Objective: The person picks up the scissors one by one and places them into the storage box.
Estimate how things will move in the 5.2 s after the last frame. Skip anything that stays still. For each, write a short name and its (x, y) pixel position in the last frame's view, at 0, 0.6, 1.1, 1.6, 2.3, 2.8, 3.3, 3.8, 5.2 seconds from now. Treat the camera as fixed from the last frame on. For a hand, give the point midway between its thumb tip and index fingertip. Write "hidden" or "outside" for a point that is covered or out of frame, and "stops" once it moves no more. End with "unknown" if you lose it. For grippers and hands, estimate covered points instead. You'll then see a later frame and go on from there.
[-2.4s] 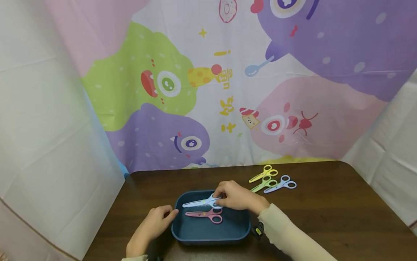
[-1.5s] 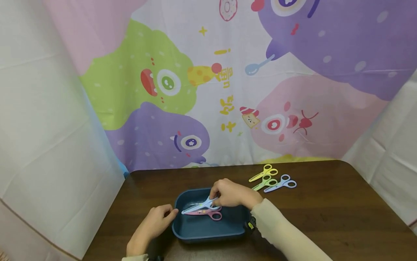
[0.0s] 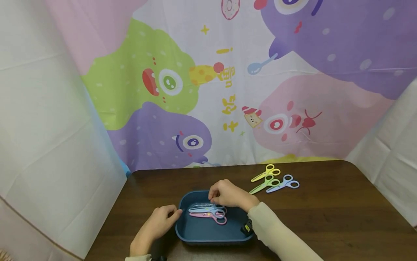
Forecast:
right hand: (209, 197) (207, 190) (225, 182) (254, 177) (271, 175) (276, 172) (283, 171) (286, 175) (285, 184)

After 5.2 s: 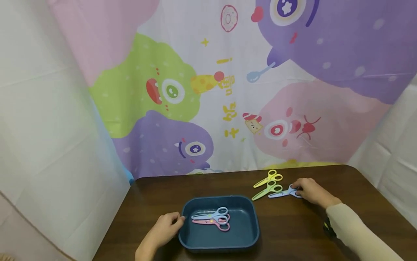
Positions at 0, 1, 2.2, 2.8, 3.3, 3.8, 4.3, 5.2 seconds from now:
light blue scissors: (286, 192) (286, 193) (287, 192) (291, 192) (294, 194) (297, 193) (296, 189) (278, 188)
right hand: (287, 188) (288, 190) (288, 190) (287, 190) (290, 192) (291, 191) (287, 187) (273, 186)

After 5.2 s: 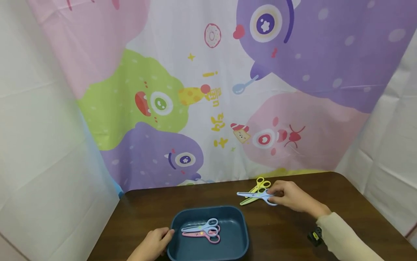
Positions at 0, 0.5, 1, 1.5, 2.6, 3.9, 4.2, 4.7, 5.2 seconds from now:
light blue scissors: (258, 195) (249, 196) (243, 198) (236, 202) (218, 214) (204, 221) stops
right hand: (262, 194) (254, 195) (247, 196) (240, 200) (224, 210) (210, 216) (210, 217) (210, 217) (207, 215)

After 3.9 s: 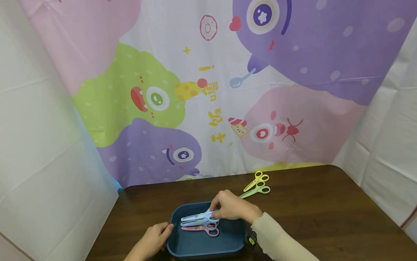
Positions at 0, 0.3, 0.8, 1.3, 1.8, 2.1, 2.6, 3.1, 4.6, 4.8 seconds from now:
right hand: (208, 211) (209, 212) (208, 212) (205, 210) (205, 207) (205, 205) (208, 198) (220, 184) (243, 163) (244, 162)

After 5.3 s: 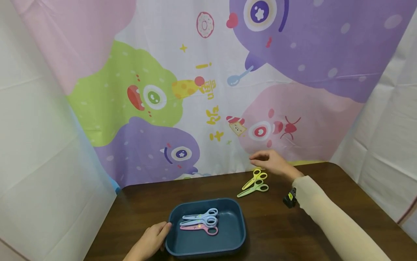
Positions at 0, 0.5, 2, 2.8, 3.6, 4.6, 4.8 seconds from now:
right hand: (247, 159) (251, 160) (255, 165) (253, 177) (254, 183) stops

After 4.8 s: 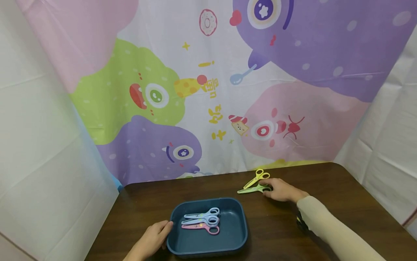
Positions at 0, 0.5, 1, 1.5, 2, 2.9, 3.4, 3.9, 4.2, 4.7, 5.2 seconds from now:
light green scissors: (255, 188) (256, 189) (256, 189) (257, 190) (257, 190) (253, 190) (252, 189) (250, 187) (248, 184) (244, 184) (238, 184)
right hand: (256, 185) (256, 184) (258, 186) (258, 187) (258, 188) (254, 187) (253, 186) (251, 184) (250, 181) (246, 182) (240, 181)

